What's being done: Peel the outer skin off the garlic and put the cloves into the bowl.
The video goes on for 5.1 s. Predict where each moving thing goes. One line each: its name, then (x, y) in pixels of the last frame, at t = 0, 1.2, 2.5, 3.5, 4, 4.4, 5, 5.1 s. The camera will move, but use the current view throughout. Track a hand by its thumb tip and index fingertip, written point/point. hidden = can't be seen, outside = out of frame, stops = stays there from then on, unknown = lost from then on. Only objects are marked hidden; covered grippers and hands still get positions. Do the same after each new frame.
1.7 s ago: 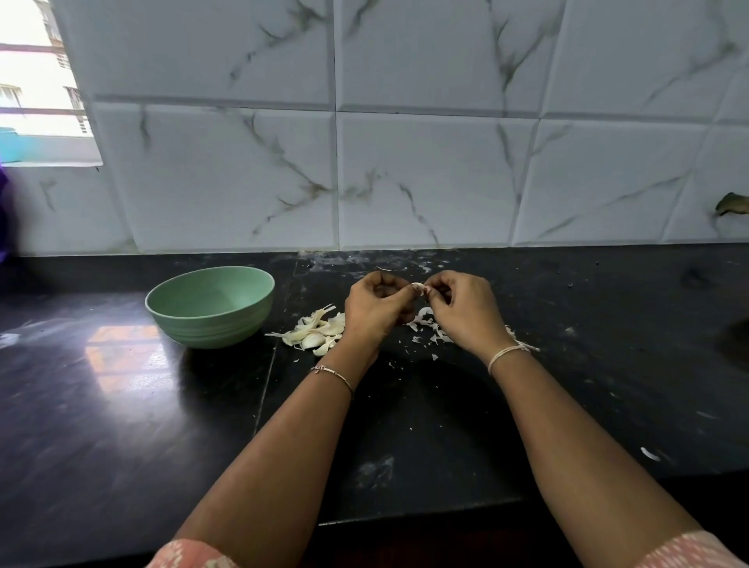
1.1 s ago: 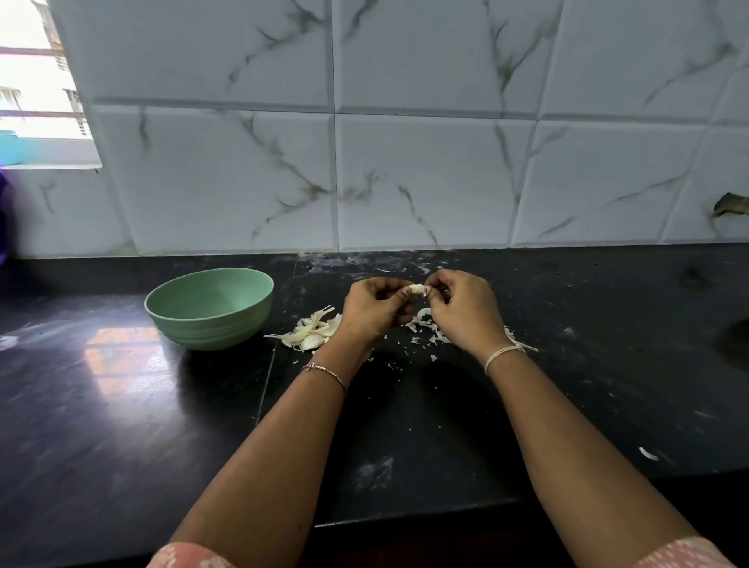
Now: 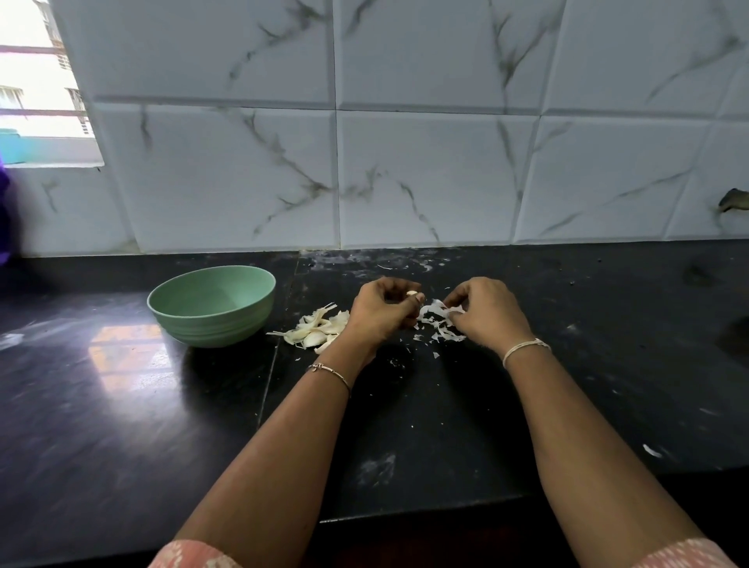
garlic clove: (413, 294) (417, 301) (419, 287) (427, 294) (429, 292) (426, 288) (411, 291) (413, 290)
right hand: (449, 313)/(442, 305) (421, 301)/(423, 296) (423, 291)/(425, 288) (427, 291)/(436, 289) (425, 289)/(438, 291) (425, 286)/(427, 281) (421, 293)/(419, 291) (424, 290)/(421, 290)

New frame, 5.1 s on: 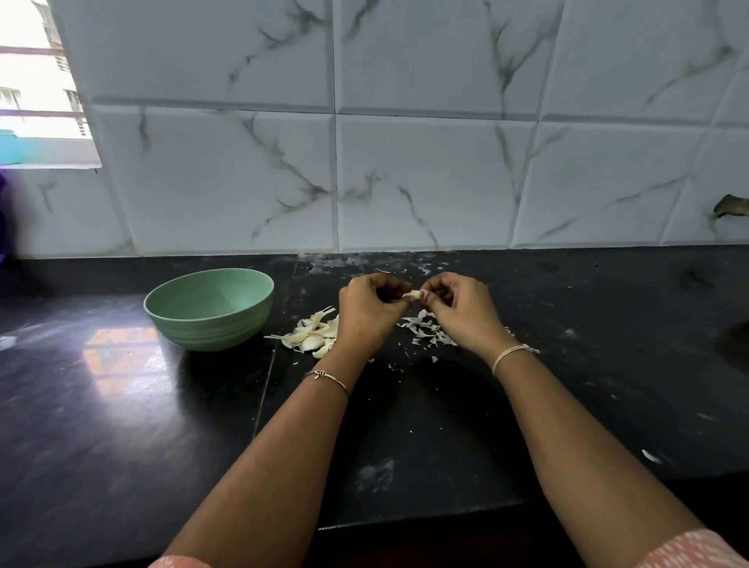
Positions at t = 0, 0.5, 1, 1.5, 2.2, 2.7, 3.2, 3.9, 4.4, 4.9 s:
garlic clove: (412, 294) (416, 289) (414, 288) (429, 355) (421, 318) (415, 290) stops
left hand: (412, 298)/(410, 288) (413, 291)/(413, 287) (409, 298)/(412, 288) (413, 307)/(415, 297) (429, 338)/(423, 332) (411, 283)/(410, 295) (421, 296)/(418, 296) (418, 300)/(409, 293) (414, 291)/(412, 292) (404, 271)/(398, 294)
right hand: (423, 294)/(420, 294) (424, 290)/(421, 289) (436, 293)/(440, 306) (430, 292)/(420, 299) (427, 290)/(426, 298) (416, 293)/(416, 287) (424, 292)/(426, 291) (423, 293)/(424, 287) (423, 287)/(426, 280) (423, 295)/(422, 281)

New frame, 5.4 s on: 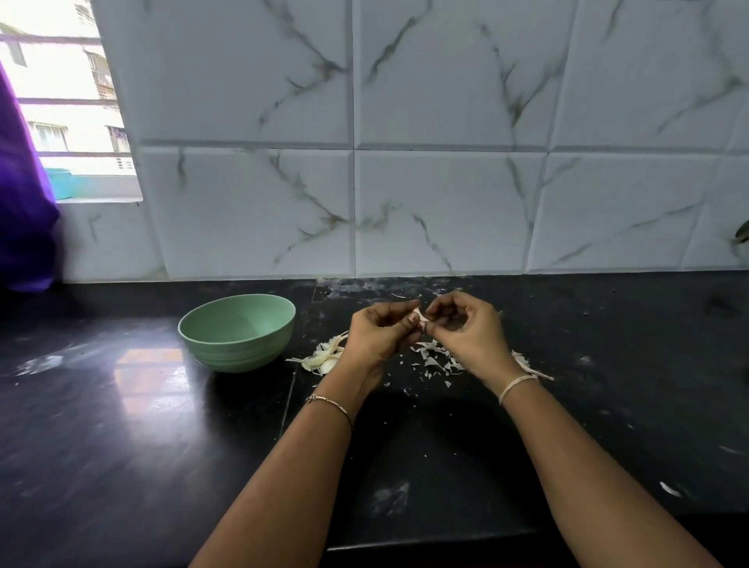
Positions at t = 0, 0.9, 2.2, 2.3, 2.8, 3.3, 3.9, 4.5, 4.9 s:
garlic clove: (419, 315) (423, 322) (432, 320) (431, 321) (431, 322) (433, 322) (423, 317) (421, 320) (431, 319)
left hand: (418, 320)/(420, 308) (422, 327)/(428, 312) (432, 329)/(435, 313) (432, 328)/(435, 313) (431, 328)/(433, 313) (432, 330)/(434, 314) (426, 326)/(423, 311) stops
right hand: (422, 328)/(429, 315) (422, 324)/(431, 326) (430, 321)/(447, 317) (432, 323)/(446, 318) (433, 324)/(446, 318) (431, 324)/(450, 320) (430, 317)/(432, 314) (428, 323)/(428, 320) (439, 319)/(442, 320)

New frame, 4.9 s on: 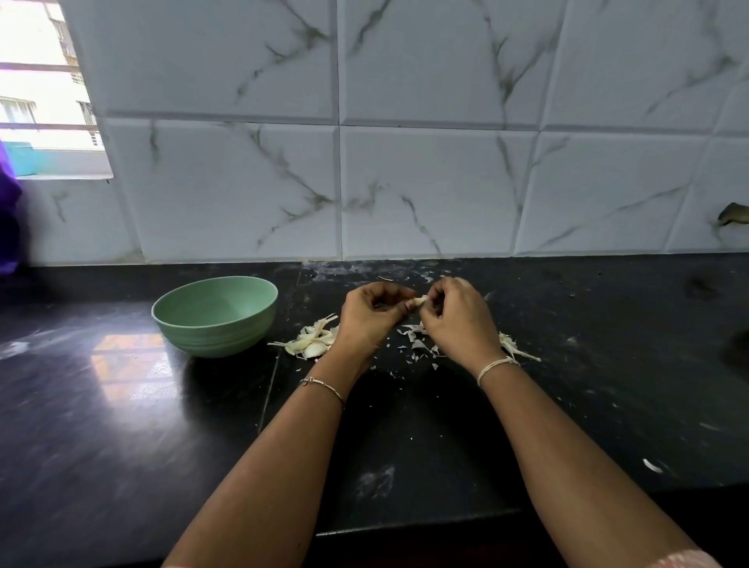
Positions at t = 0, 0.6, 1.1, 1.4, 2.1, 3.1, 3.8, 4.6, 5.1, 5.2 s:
garlic clove: (419, 301) (413, 297) (406, 299) (409, 304) (414, 303) hidden (248, 281) hidden hidden hidden
left hand: (415, 307)/(414, 296) (411, 305)/(411, 298) (406, 308)/(401, 296) (414, 312)/(407, 300) (412, 304)/(415, 290) (398, 304)/(398, 293) (235, 279)/(253, 266) (276, 280)/(281, 274) (368, 345)/(359, 352) (370, 346)/(368, 339)
right hand: (426, 301)/(430, 301) (419, 301)/(420, 298) (441, 293)/(445, 292) (439, 315)/(451, 317) (416, 309)/(417, 314) (433, 304)/(424, 301) (388, 316)/(386, 314) (318, 352)/(316, 348) (392, 344)/(397, 354) (395, 344)/(402, 351)

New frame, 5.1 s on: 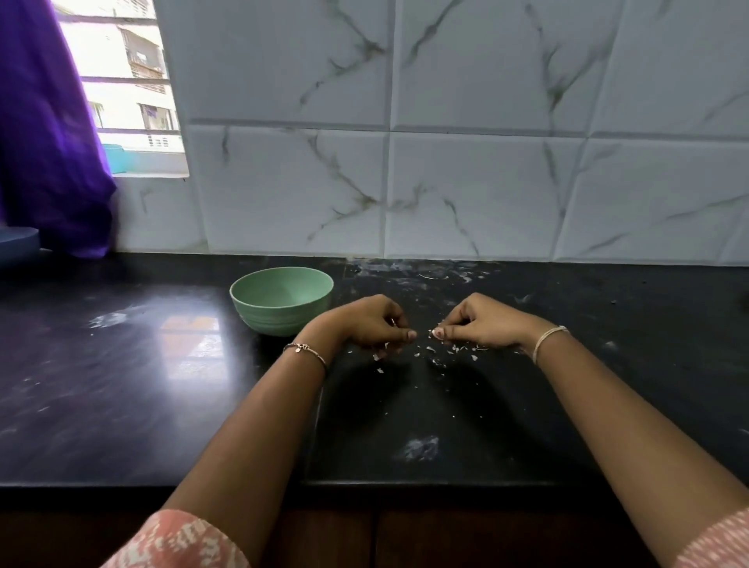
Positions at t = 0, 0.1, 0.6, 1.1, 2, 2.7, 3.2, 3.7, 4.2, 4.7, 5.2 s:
garlic clove: hidden hidden hidden hidden (426, 315) (441, 305) (440, 335) (433, 354) (448, 290) (454, 293) (454, 294)
left hand: (413, 334)/(404, 340) (414, 335)/(412, 329) (390, 357)/(400, 330) (392, 343)/(391, 322) (421, 313)/(430, 303) (411, 304)/(403, 287) (400, 285)/(396, 285) (408, 300)/(406, 293) (449, 299)/(450, 292) (447, 298)/(455, 289) (449, 297)/(460, 287)
right hand: (435, 334)/(439, 344) (438, 334)/(444, 341) (426, 336)/(431, 338) (412, 334)/(414, 328) (426, 314)/(418, 301) (446, 306)/(442, 306) (444, 332)/(448, 332) (435, 348)/(441, 353) (447, 297)/(455, 288) (452, 290)/(457, 299) (458, 298)/(459, 298)

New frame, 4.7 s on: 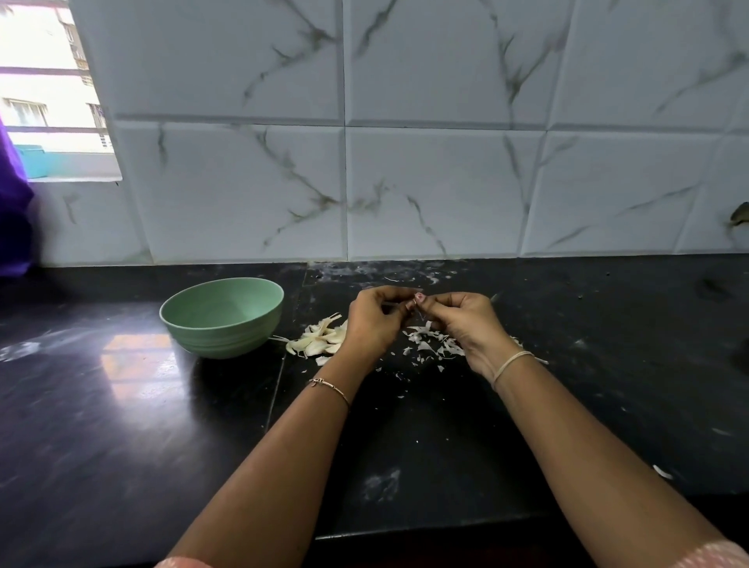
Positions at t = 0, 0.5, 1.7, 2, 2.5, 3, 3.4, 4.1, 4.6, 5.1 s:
garlic clove: (418, 299) (417, 300) (418, 305) (420, 302) (419, 303) (421, 300) (419, 301) (422, 300) (410, 285) (418, 297)
left hand: (411, 305)/(419, 294) (412, 303)/(423, 293) (413, 304)/(414, 299) (414, 303)/(418, 297) (415, 301)/(420, 293) (414, 303)/(420, 289) (411, 304)/(417, 289) (420, 303)/(416, 291) (404, 290)/(408, 285) (417, 300)/(420, 295)
right hand: (415, 296)/(420, 305) (422, 304)/(422, 304) (418, 303)/(416, 304) (423, 302)/(421, 305) (421, 302)/(424, 308) (424, 300)/(424, 298) (423, 303)/(423, 302) (426, 301)/(418, 304) (443, 309)/(439, 309) (420, 298)/(422, 295)

